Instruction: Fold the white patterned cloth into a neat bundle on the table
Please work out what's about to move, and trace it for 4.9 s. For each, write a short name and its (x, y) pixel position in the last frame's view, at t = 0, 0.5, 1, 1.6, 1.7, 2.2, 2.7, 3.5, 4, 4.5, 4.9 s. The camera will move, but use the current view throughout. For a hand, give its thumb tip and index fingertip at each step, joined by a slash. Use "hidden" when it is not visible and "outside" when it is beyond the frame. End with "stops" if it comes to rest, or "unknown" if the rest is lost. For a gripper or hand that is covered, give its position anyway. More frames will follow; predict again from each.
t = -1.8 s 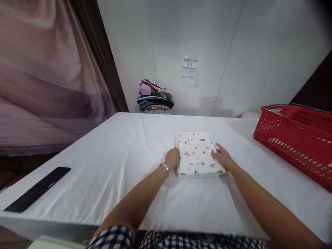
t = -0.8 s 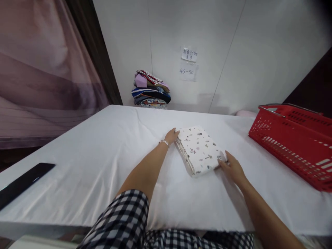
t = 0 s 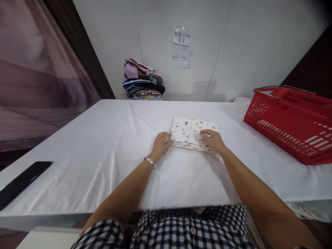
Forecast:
left hand: (173, 140)/(172, 136) (176, 141)/(179, 140) stops
right hand: (202, 134)/(199, 132) (190, 143)/(188, 143) (192, 142)/(189, 144) (192, 144)/(188, 143) (192, 144)/(188, 144) (192, 142)/(190, 144) (192, 144)/(189, 143) (191, 142)/(189, 142) (191, 143)/(188, 143) stops

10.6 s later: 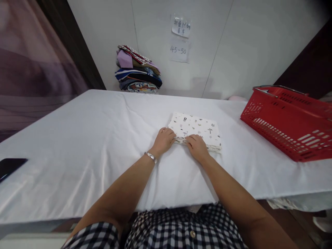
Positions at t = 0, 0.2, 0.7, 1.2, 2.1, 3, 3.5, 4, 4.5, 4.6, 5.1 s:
left hand: (175, 138)/(176, 139) (173, 139)/(176, 138) (168, 137)/(174, 134) (163, 138)/(171, 133) (170, 140)/(177, 132) (177, 141)/(182, 137) (176, 141)/(183, 137) (178, 141)/(183, 138) (178, 141)/(182, 139) (178, 139)/(179, 140) (173, 136)/(173, 140)
right hand: (187, 142)/(184, 139) (188, 142)/(184, 139) (188, 143)/(183, 139) (188, 143)/(183, 139) (188, 143)/(183, 139) (225, 147)/(224, 145) (218, 141)/(219, 135) (217, 145)/(219, 137) (207, 148)/(202, 143) (208, 149)/(202, 143) (210, 148)/(205, 143)

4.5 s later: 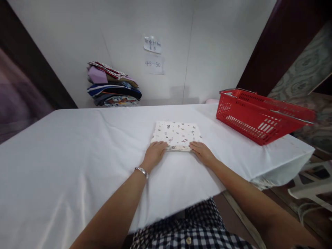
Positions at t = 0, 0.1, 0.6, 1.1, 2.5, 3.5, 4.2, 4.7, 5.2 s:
left hand: (165, 149)/(169, 146) (164, 148)/(166, 148) (159, 145)/(160, 150) (168, 150)/(170, 152) (154, 133)/(153, 129) (154, 133)/(158, 130) (160, 136)/(157, 141) stops
right hand: (193, 150)/(188, 146) (194, 151)/(188, 147) (196, 150)/(191, 146) (189, 150)/(184, 146) (168, 164)/(161, 158) stops

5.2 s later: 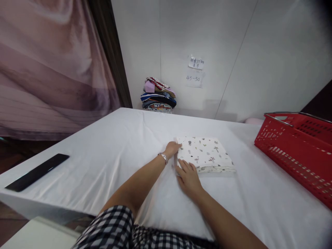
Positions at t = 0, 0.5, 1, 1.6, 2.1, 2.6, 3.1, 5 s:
left hand: (182, 145)/(179, 149) (182, 144)/(178, 146) (181, 143)/(178, 144) (180, 142)/(178, 142) (182, 147)/(178, 146) (182, 147)/(181, 149) (182, 149)/(181, 152) (180, 155)/(181, 152)

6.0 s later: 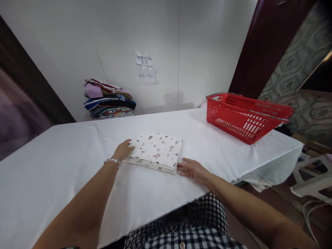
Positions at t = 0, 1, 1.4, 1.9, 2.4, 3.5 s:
left hand: (133, 146)/(131, 140) (178, 179)/(177, 162) (176, 180)/(175, 167) (173, 184)/(175, 174) (139, 161)/(144, 156) (142, 162)/(147, 159)
right hand: (181, 163)/(181, 158) (182, 143)/(179, 141) (184, 144)/(181, 142) (187, 146)/(184, 142) (157, 166)/(157, 166) (157, 170)/(157, 169)

